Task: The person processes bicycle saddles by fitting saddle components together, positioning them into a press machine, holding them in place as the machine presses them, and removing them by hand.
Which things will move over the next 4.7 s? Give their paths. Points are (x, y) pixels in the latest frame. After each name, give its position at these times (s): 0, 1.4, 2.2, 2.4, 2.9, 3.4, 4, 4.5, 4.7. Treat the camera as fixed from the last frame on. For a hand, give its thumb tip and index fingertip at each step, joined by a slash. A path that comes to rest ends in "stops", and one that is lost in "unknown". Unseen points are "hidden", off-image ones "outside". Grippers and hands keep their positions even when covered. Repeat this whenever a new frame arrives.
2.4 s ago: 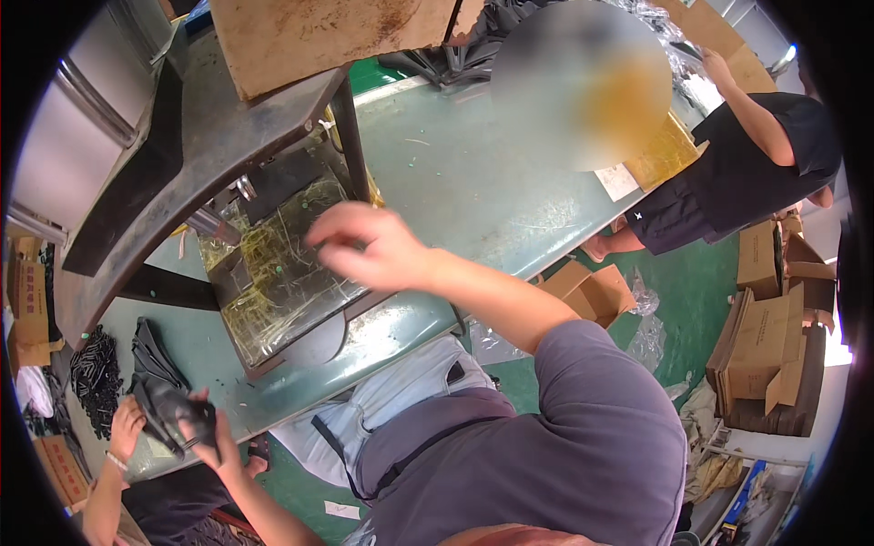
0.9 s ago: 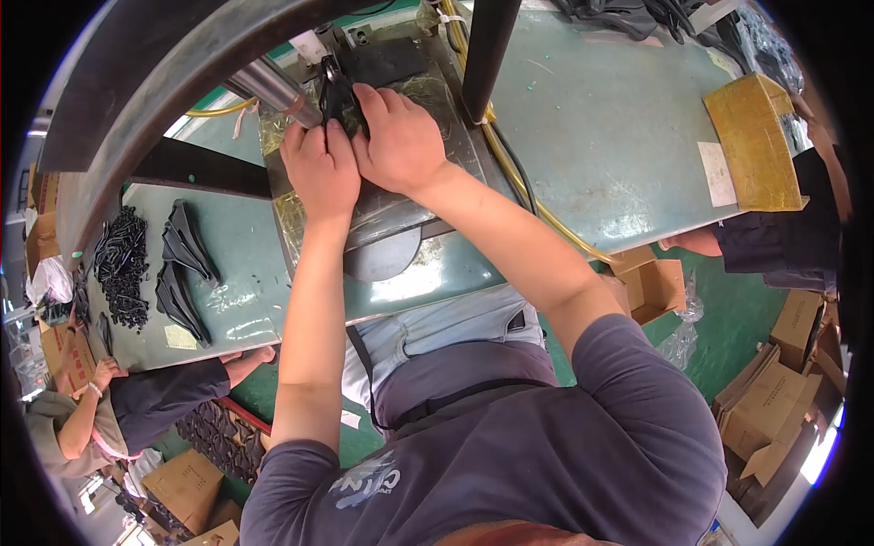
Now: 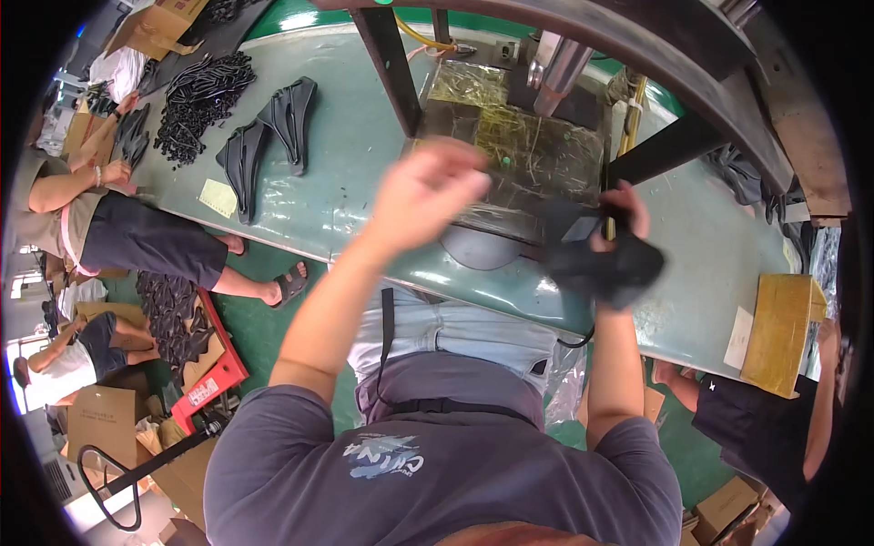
black bicycle saddle: (243, 161) (482, 205) (504, 126) (507, 139) (580, 262) (715, 155) hidden hidden hidden
black bicycle saddle: (291, 116) (291, 116) (291, 116) (291, 116) (291, 116) (291, 114) (317, 208) (516, 220) (523, 182)
left hand: (469, 178)/(473, 167) (479, 145)/(499, 120) (509, 127)/(496, 123) (513, 134)/(488, 109) (557, 216)/(559, 201) (312, 135)/(267, 147) (341, 215)/(342, 194) (482, 150)/(512, 123) (513, 150)/(494, 152)
right hand: (592, 213)/(617, 184) (536, 215)/(545, 182) (519, 135)/(561, 116) (517, 137)/(568, 121) (584, 219)/(622, 186) (683, 167)/(689, 170) (608, 200)/(607, 184) (538, 221)/(547, 170) (535, 177)/(551, 137)

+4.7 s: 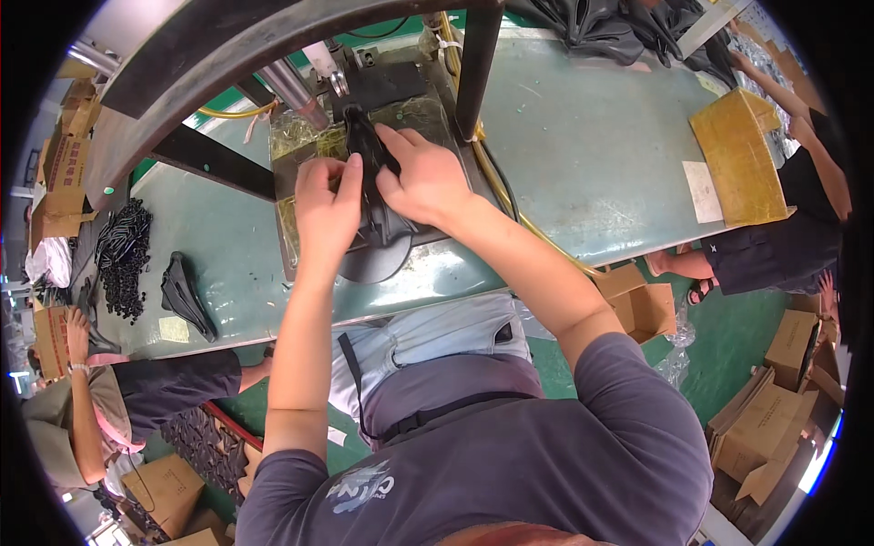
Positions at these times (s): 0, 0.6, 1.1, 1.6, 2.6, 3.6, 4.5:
black bicycle saddle: (373, 184) (361, 144) (362, 160) (407, 239) hidden hidden hidden
black bicycle saddle: hidden hidden hidden hidden (173, 277) (381, 241) (367, 161)
left hand: (352, 161)/(342, 172) (348, 157)/(342, 166) (347, 145)/(321, 144) (359, 206)/(373, 205) (177, 293)/(179, 318) (337, 187)/(357, 169) (344, 129)/(330, 135)
right hand: (385, 172)/(380, 127) (369, 163)/(373, 121) (355, 142)/(385, 94) (426, 195)/(431, 141) (518, 108)/(520, 89) (405, 249)/(374, 202) (355, 134)/(368, 104)

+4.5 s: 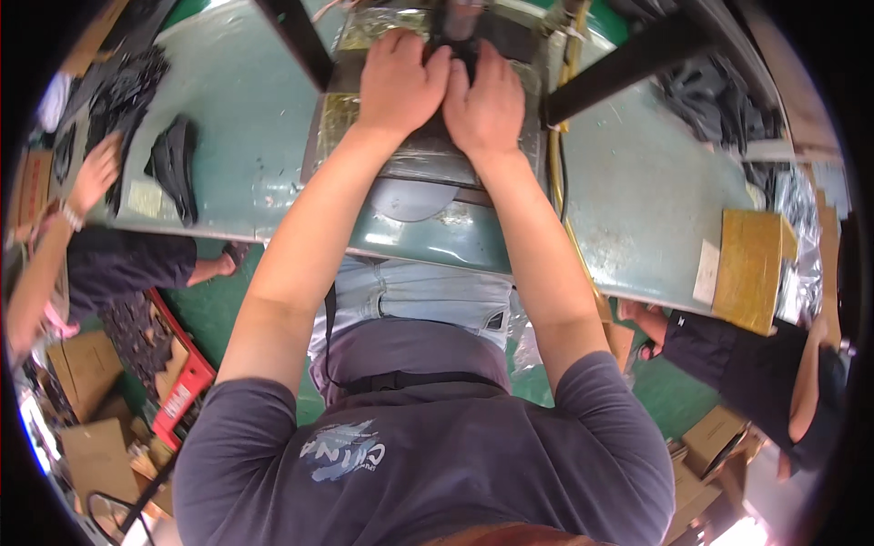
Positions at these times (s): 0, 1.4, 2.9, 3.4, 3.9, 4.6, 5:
black bicycle saddle: (448, 96) (702, 79) hidden hidden hidden hidden hidden
black bicycle saddle: hidden (171, 127) (442, 59) (442, 98) (622, 219) hidden hidden
black bicycle saddle: hidden hidden hidden (166, 139) (166, 139) (169, 132) (178, 153)
left hand: (443, 54)/(422, 52) (166, 149)/(136, 150) (434, 54)/(421, 59) (432, 82)/(413, 63) (371, 130)/(367, 113) (173, 149)/(140, 159) (235, 188)/(220, 167)
right hand: (451, 64)/(480, 44) (663, 50)/(682, 62) (452, 69)/(478, 42) (454, 75)/(493, 54) (567, 161)/(618, 145) (644, 72)/(660, 64) (560, 152)/(555, 137)

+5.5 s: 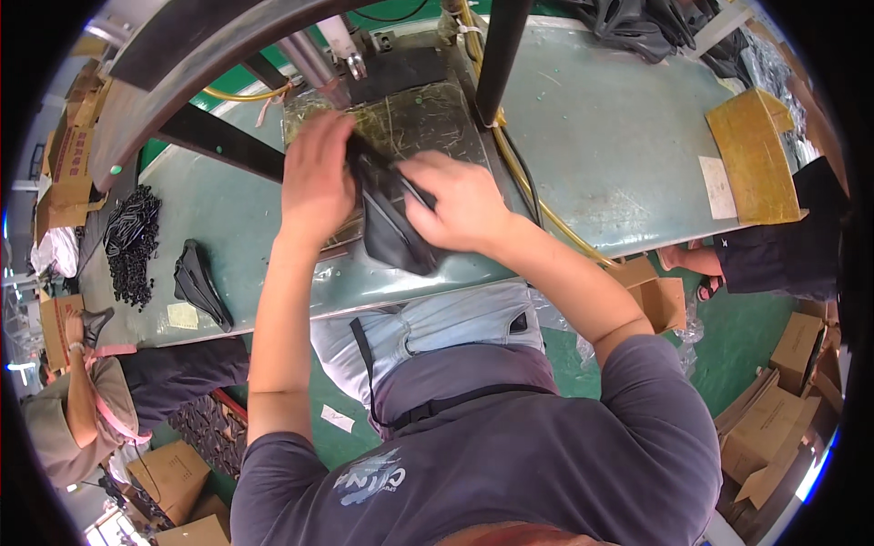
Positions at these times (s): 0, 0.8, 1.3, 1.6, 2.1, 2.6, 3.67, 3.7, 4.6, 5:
black bicycle saddle: (388, 212) (369, 122) (375, 187) (549, 181) (623, 3) hidden hidden hidden hidden hidden
black bicycle saddle: hidden hidden hidden hidden (184, 266) (184, 266) (162, 285) (163, 298) (389, 175) (391, 172)
left hand: (346, 163)/(349, 130) (360, 124)/(343, 124) (361, 169)/(348, 158) (426, 217)/(395, 176) (414, 207)/(387, 168) (406, 268)/(360, 192) (215, 290)/(215, 296) (225, 300)/(221, 301) (380, 153)/(368, 159) (380, 157)/(368, 161)
right hand: (408, 198)/(399, 170) (372, 120)/(397, 82) (441, 147)/(422, 102) (510, 163)/(534, 119) (610, 4)/(621, 12) (500, 148)/(492, 132) (398, 215)/(383, 212) (398, 213)/(383, 209) (403, 166)/(404, 129) (403, 166)/(402, 127)

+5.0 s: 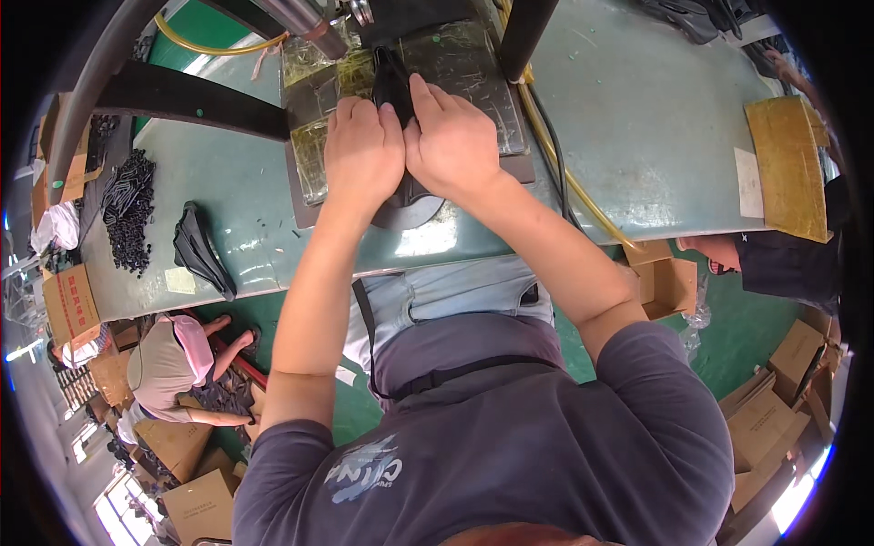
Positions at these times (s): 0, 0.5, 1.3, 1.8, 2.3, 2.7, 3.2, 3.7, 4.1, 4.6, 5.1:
black bicycle saddle: (199, 248) (199, 248) (199, 248) (199, 248) (193, 239) (196, 239) (361, 207) (385, 163) (401, 84) (371, 61) (379, 80)
black bicycle saddle: (399, 130) (384, 113) (375, 63) (396, 130) (657, 48) outside outside outside outside outside hidden
left hand: (387, 111)/(374, 115) (371, 102)/(361, 111) (363, 69)/(350, 68) (345, 124)/(332, 104) (209, 247)/(194, 249) (217, 254)/(204, 276) (305, 217)/(308, 185) (354, 115)/(369, 87) (399, 98)/(384, 109) (360, 71)/(353, 75) (377, 82)/(341, 70)
right hand: (414, 122)/(413, 79) (396, 109)/(405, 69) (377, 71)/(404, 29) (451, 102)/(429, 50) (596, 83)/(608, 84) outside (406, 166)/(383, 114) (402, 166)/(402, 113) (412, 106)/(424, 59) (385, 76)/(391, 32) (374, 76)/(414, 26)

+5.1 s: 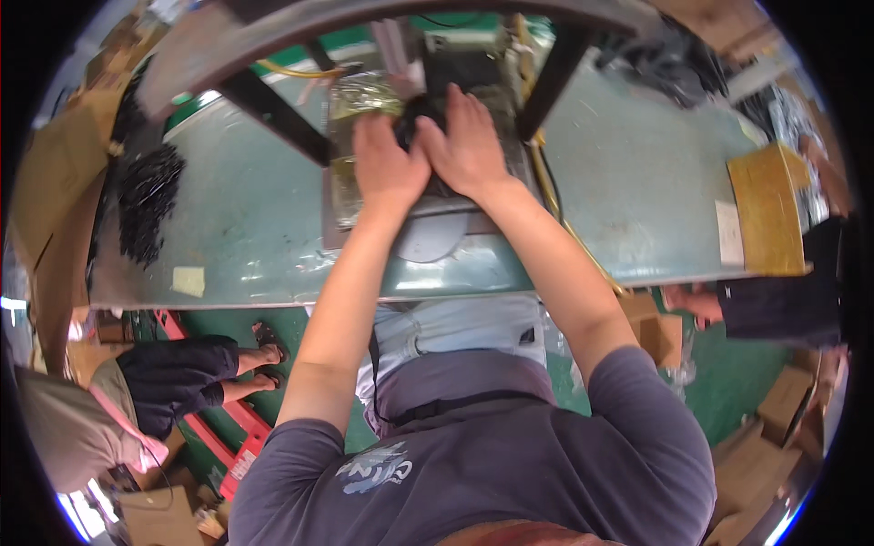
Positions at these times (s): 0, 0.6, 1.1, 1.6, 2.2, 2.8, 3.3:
black bicycle saddle: (417, 130) (631, 174) hidden hidden hidden hidden hidden
left hand: (419, 131)/(390, 114) (449, 244)/(444, 230) (464, 338)/(459, 327) (405, 342)/(399, 334) (382, 335)/(374, 328) (371, 318)/(366, 316) (372, 318)/(368, 316)
right hand: (418, 125)/(457, 87) (557, 179)/(577, 150) (696, 76)/(704, 69) (523, 180)/(526, 164) (418, 289)/(415, 286) stops

